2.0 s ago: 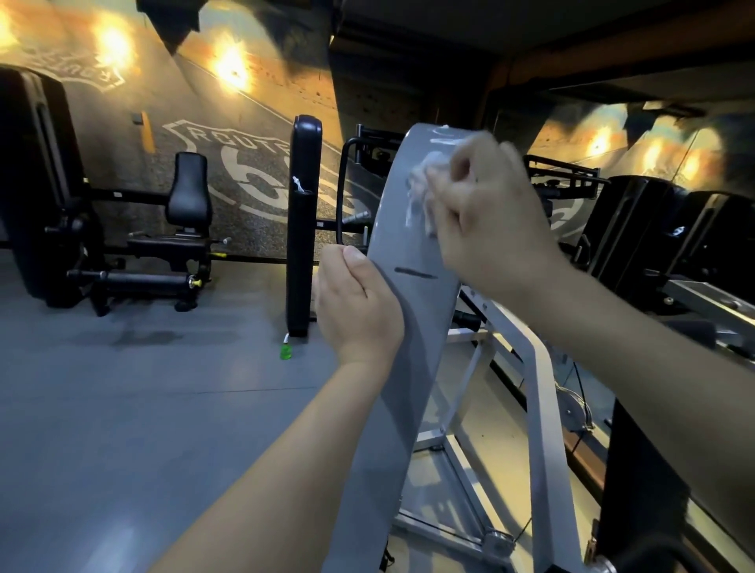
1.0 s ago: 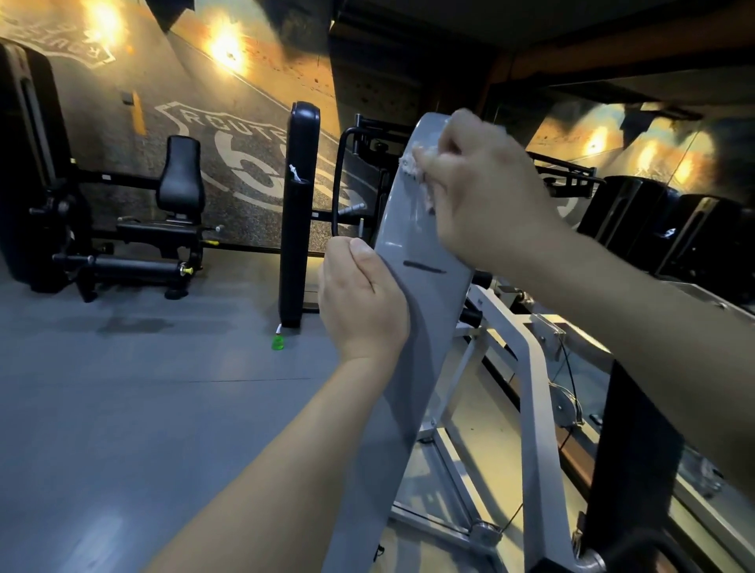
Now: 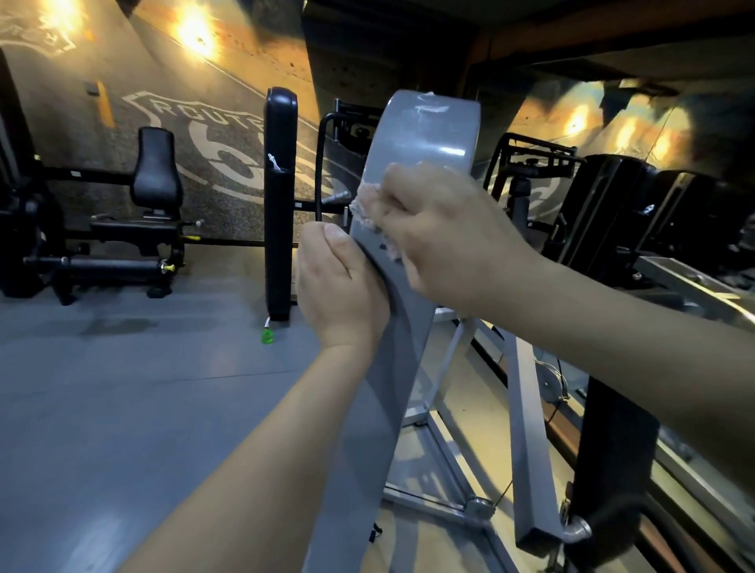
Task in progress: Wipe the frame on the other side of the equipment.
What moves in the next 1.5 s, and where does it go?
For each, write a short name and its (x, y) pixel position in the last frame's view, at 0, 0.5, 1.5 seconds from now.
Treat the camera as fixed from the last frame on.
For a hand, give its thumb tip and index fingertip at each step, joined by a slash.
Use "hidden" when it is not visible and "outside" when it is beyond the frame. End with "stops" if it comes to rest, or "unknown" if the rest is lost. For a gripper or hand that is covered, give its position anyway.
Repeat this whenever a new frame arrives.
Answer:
pale pink cleaning cloth: (369, 216) (422, 246) (401, 138)
right hand: (402, 221)/(389, 199) (455, 249)/(426, 216) (395, 117)/(400, 116)

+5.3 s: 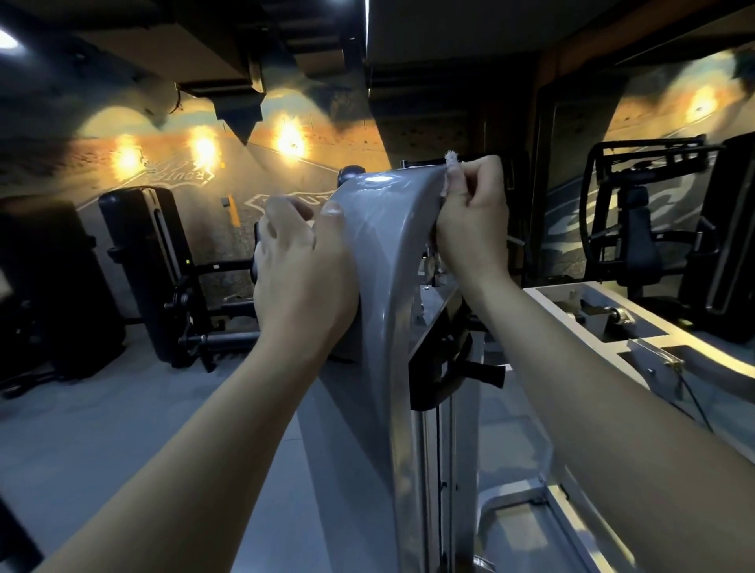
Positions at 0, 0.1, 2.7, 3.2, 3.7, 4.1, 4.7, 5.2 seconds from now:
pale pink cleaning cloth: (449, 171) hidden hidden (465, 173) (468, 290) (463, 334) (301, 521) outside

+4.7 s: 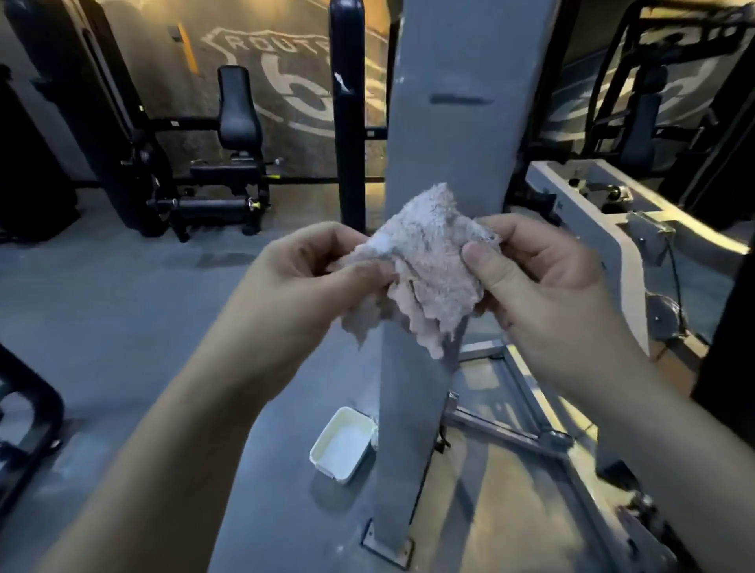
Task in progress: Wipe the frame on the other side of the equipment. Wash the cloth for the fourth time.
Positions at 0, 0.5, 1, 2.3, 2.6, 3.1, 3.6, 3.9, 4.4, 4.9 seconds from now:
pale pink cleaning cloth: (425, 262) (215, 390) (272, 359) (348, 436) stops
left hand: (390, 270)/(379, 279) (184, 392)/(181, 384) (241, 366)/(255, 363) (346, 434)/(348, 427) (342, 442)/(346, 440) (349, 428)/(351, 435) (346, 441)/(347, 444) (348, 429)/(348, 443) (347, 427)/(349, 440) (344, 436)/(346, 440)
right hand: (466, 248)/(452, 247) (265, 372)/(248, 382) (286, 351)/(287, 349) (350, 438)/(352, 434) (350, 445)/(352, 443) (356, 432)/(351, 438) (350, 445)/(350, 446) (360, 437)/(356, 444) (359, 431)/(352, 438) (352, 440)/(358, 438)

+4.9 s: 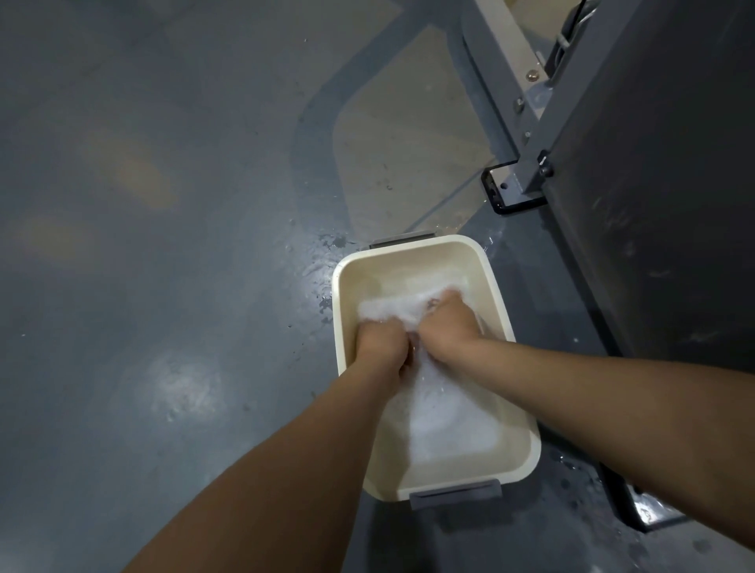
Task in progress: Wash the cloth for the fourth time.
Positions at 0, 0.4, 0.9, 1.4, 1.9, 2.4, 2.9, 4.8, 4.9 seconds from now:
pale pink cleaning cloth: (414, 331) (406, 345) (412, 320) (409, 319) (419, 312) (415, 334) (413, 361) (396, 342) (405, 355)
left hand: (394, 327)/(407, 333) (396, 326)/(408, 336) (402, 327)/(416, 325) (410, 318)/(414, 326) (393, 307)/(401, 310) (388, 318)/(369, 297) (419, 351)/(420, 358) unknown
right hand: (425, 322)/(428, 303) (398, 321)/(409, 355) (423, 292)/(415, 318) (434, 304)/(425, 316) (435, 281)/(429, 289) (405, 322)/(439, 294) (411, 315)/(412, 348) (404, 311)/(401, 353) (411, 312)/(410, 350)

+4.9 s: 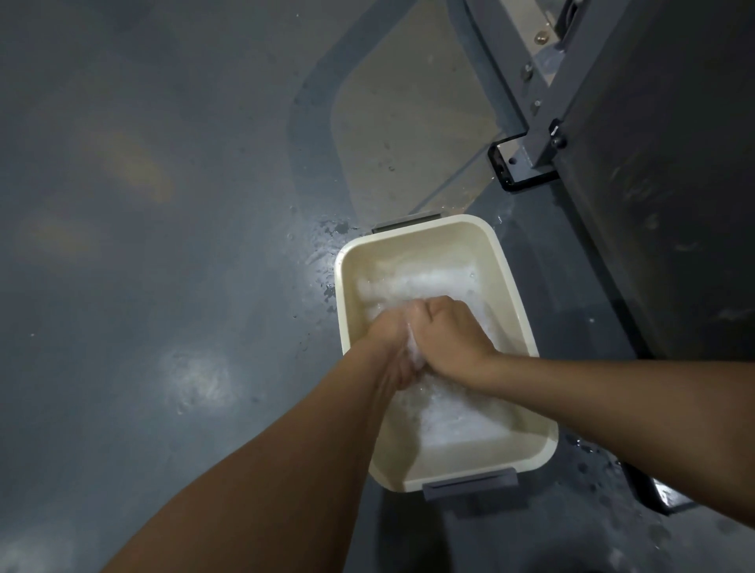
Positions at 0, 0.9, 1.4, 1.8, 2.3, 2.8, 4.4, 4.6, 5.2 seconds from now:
pale pink cleaning cloth: (413, 343) (410, 325) (418, 322) (400, 321) (416, 327) (398, 321) (407, 323) (410, 338) (407, 331)
left hand: (419, 325)/(429, 331) (410, 313)/(417, 323) (413, 310)/(429, 325) (410, 302)/(427, 314) (406, 307)/(416, 312) (401, 305)/(420, 321) (413, 298)/(420, 307) (419, 308)/(439, 303) (434, 340)/(440, 326)
right hand: (419, 298)/(418, 337) (412, 303)/(421, 339) (427, 302)/(425, 309) (406, 296)/(405, 335) (419, 316)/(415, 330) (401, 295)/(410, 342) (405, 295)/(401, 335) (407, 294)/(414, 320) (404, 297)/(403, 341)

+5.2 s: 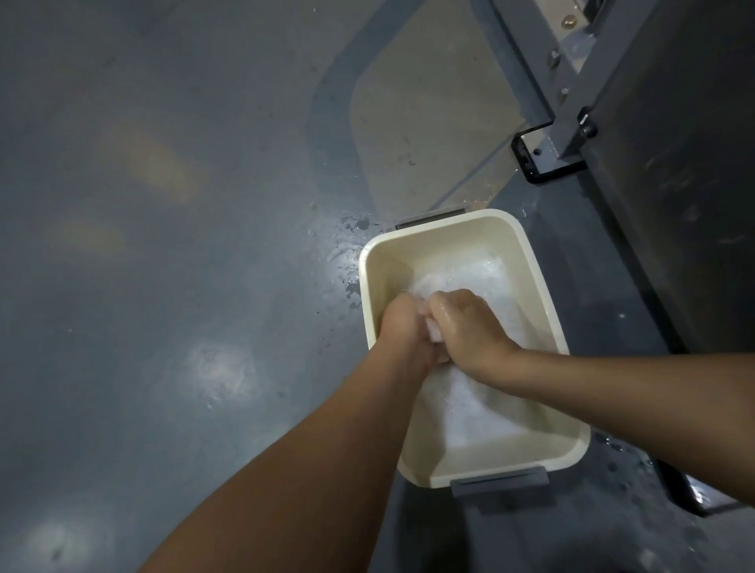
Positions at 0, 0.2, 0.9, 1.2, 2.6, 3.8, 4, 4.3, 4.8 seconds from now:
pale pink cleaning cloth: (432, 327) (436, 330) (443, 332) (455, 330) (434, 326) (437, 317) (441, 322) (450, 326) (449, 314)
left hand: (458, 336)/(466, 323) (430, 317)/(447, 311) (422, 315)/(443, 329) (434, 316)/(446, 333) (436, 302)/(448, 309) (419, 306)/(442, 321) (432, 306)/(449, 316) (441, 326)/(456, 335) (443, 297)/(458, 308)
right hand: (430, 294)/(429, 337) (437, 294)/(443, 327) (450, 323)/(449, 336) (460, 312)/(462, 312) (447, 296)/(439, 327) (441, 301)/(445, 307) (437, 292)/(440, 330) (459, 297)/(451, 316) (426, 271)/(427, 308)

